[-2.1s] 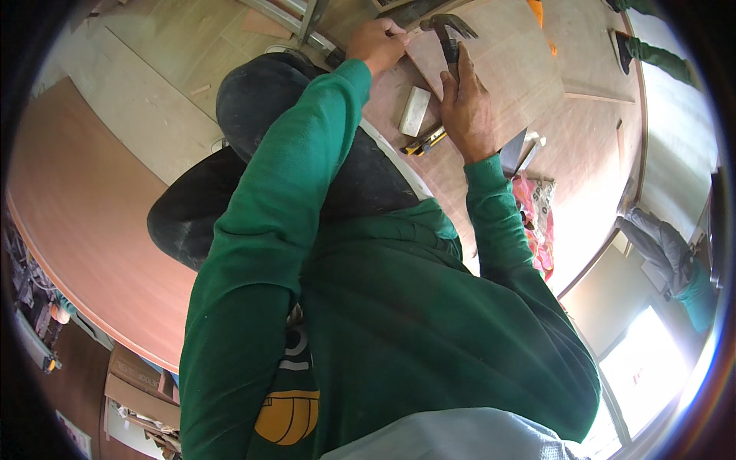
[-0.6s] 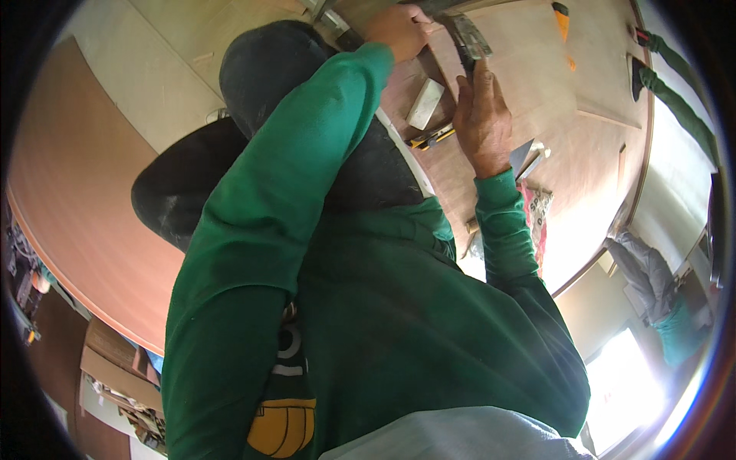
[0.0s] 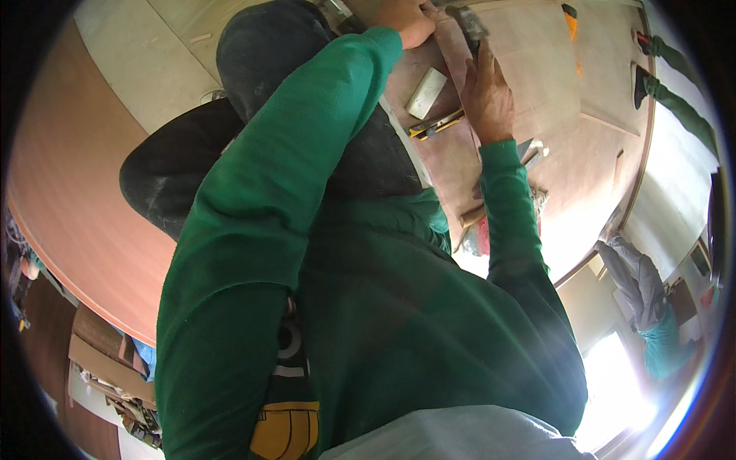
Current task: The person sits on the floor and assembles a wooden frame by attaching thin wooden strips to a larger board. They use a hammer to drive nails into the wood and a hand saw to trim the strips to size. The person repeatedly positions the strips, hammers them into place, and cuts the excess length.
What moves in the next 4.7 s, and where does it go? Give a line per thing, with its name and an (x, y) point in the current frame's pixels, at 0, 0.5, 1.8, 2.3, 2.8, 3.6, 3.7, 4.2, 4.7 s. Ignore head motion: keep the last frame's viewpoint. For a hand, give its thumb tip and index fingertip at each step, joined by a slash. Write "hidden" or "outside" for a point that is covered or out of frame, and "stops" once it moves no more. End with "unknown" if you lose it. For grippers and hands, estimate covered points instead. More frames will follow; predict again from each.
claw hammer: (475, 48) (495, 43) (492, 178) (444, 198) stops
plywood board with edge strip: (520, 75) (514, 74) (507, 74) (504, 82) (498, 85) (565, 115) (564, 115) (533, 97) (512, 91)
left hand: (433, 14)/(432, 16) (428, 18)/(429, 18) (426, 18)/(421, 11) (430, 24)/(418, 13) (442, 24)/(426, 20) (565, 132)/(561, 126) (567, 134)/(563, 128) (513, 4)/(511, 9) outside
right hand: (472, 65)/(485, 43) (485, 55)/(500, 34) (479, 174)/(483, 177) (427, 208)/(442, 209) (501, 141)/(489, 137) (536, 179)/(522, 175) (536, 180)/(522, 173) (514, 164)/(500, 152) (424, 77)/(423, 64)

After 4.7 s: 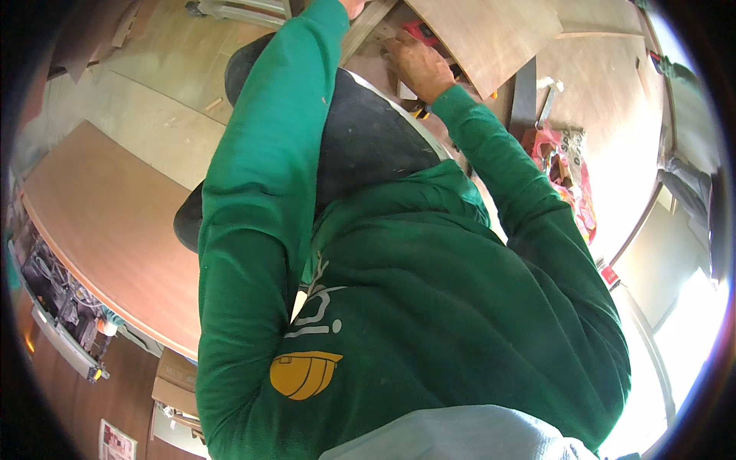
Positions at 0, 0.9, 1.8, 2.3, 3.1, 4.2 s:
plywood board with edge strip: (489, 34) (472, 7) (466, 13) (472, 22) (454, 43) (457, 34)
left hand: outside (418, 42)/(429, 29) outside outside outside outside
right hand: (400, 59)/(393, 49) (431, 46)/(426, 43) (503, 67)/(517, 69) (508, 82)/(510, 82) (503, 76)/(503, 78) (503, 74)/(504, 76)

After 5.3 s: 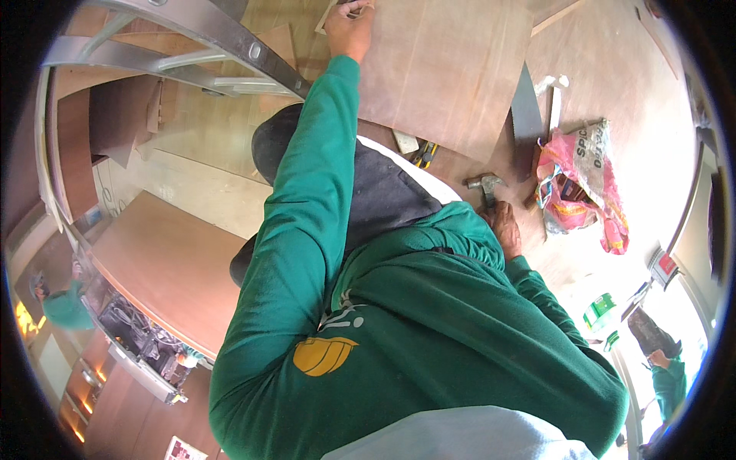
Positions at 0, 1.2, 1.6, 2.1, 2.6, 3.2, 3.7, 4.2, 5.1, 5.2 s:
claw hammer: (491, 201) (445, 47) (412, 6) (401, 6) (391, 7) outside outside outside (386, 11) (388, 9)
plywood board with edge strip: (443, 69) (434, 73) (428, 69) (426, 71) (428, 69) (425, 57) stops
right hand: (485, 216)/(498, 203) (451, 71)/(456, 54) (418, 19)/(420, 4) (406, 17)/outside (404, 22)/(405, 9) (396, 6)/outside (398, 10)/outside (397, 12)/outside (400, 26)/outside (402, 24)/outside

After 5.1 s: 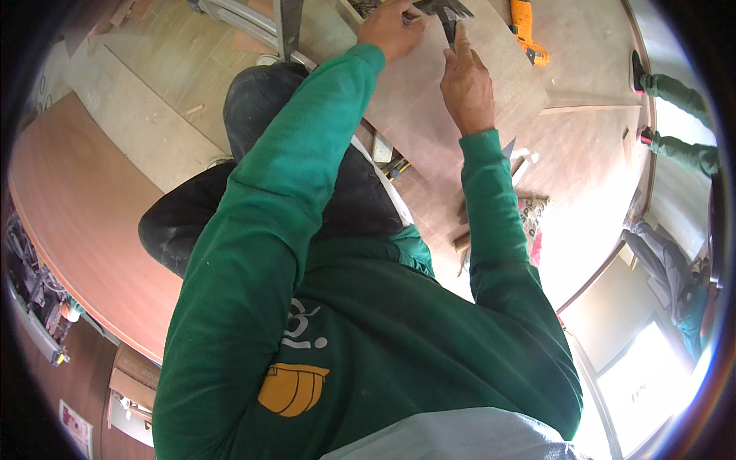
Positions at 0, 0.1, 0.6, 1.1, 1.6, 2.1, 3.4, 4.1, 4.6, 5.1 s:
claw hammer: (452, 32) (455, 32) (466, 30) (475, 41) (433, 244) (429, 233) stops
plywood board with edge strip: (443, 86) (440, 86) (442, 87) (446, 89) (448, 107) (478, 120) hidden hidden hidden (461, 143)
yellow and black utility knife: (397, 168) (397, 168) (397, 168) (397, 168) (397, 168) (397, 168) (397, 168) (397, 168) (404, 184) (390, 178)
left hand: (425, 20)/(416, 17) (424, 20)/(416, 17) (421, 18)/(415, 15) (425, 23)/(417, 17) (368, 54)/(346, 40) outside outside outside outside (409, 9)/(387, 20)
right hand: (452, 51)/(464, 22) (455, 51)/(468, 22) (456, 52)/(471, 21) (469, 62)/(483, 35) (426, 247)/(433, 248) (422, 235)/(433, 235) (451, 144)/(459, 131) (412, 154)/(420, 142) (408, 127)/(411, 120) (408, 151)/(407, 133)

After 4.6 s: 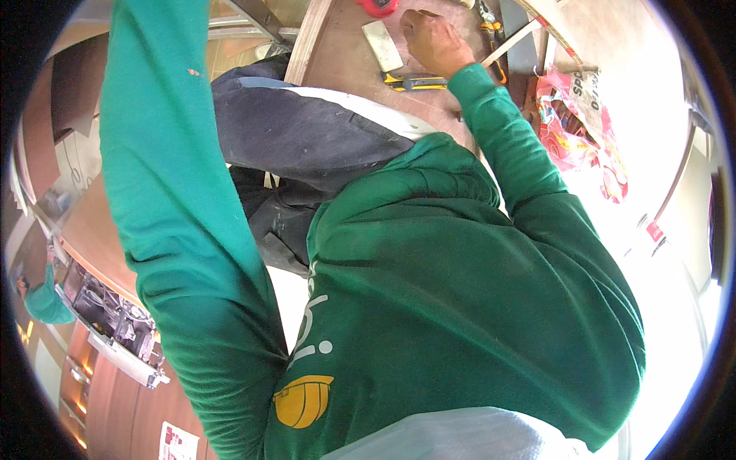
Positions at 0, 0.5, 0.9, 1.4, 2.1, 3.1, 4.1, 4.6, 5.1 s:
claw hammer: (479, 133) (479, 133) (479, 133) (479, 133) (479, 133) (503, 168) outside outside hidden
plywood board with edge strip: hidden (433, 3) outside outside outside outside outside outside outside
yellow and black utility knife: (415, 82) (401, 81) (416, 107) stops
left hand: outside outside outside outside (383, 10)/outside outside outside stops
right hand: (403, 33)/(405, 27) (422, 59)/(412, 43) (425, 85)/(423, 76) outside (413, 3)/(424, 5) (499, 177)/(508, 169) outside outside outside

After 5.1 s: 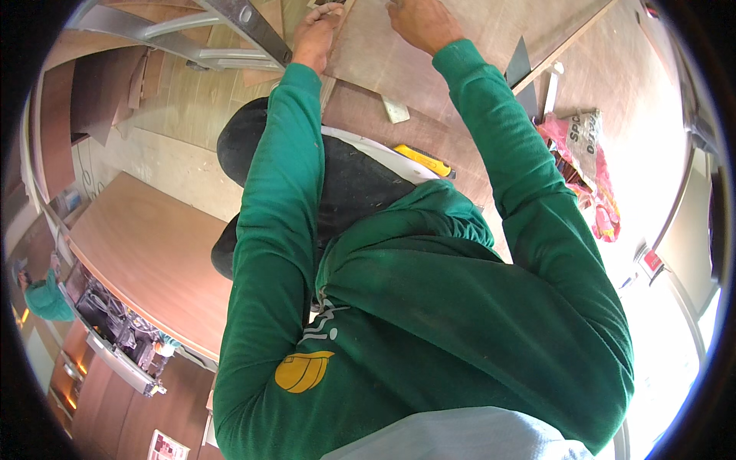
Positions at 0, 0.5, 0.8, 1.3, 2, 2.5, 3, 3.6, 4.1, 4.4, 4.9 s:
claw hammer: hidden hidden hidden outside (349, 11) (365, 2) (341, 9) (338, 21) (335, 19) (331, 21) (339, 14)
right hand: (395, 3)/outside (395, 3)/outside (394, 2)/outside (398, 2)/outside (374, 18)/outside (382, 12)/outside (380, 10)/outside (380, 26)/(370, 0) (377, 24)/outside (380, 24)/(375, 2) (373, 29)/(367, 1)

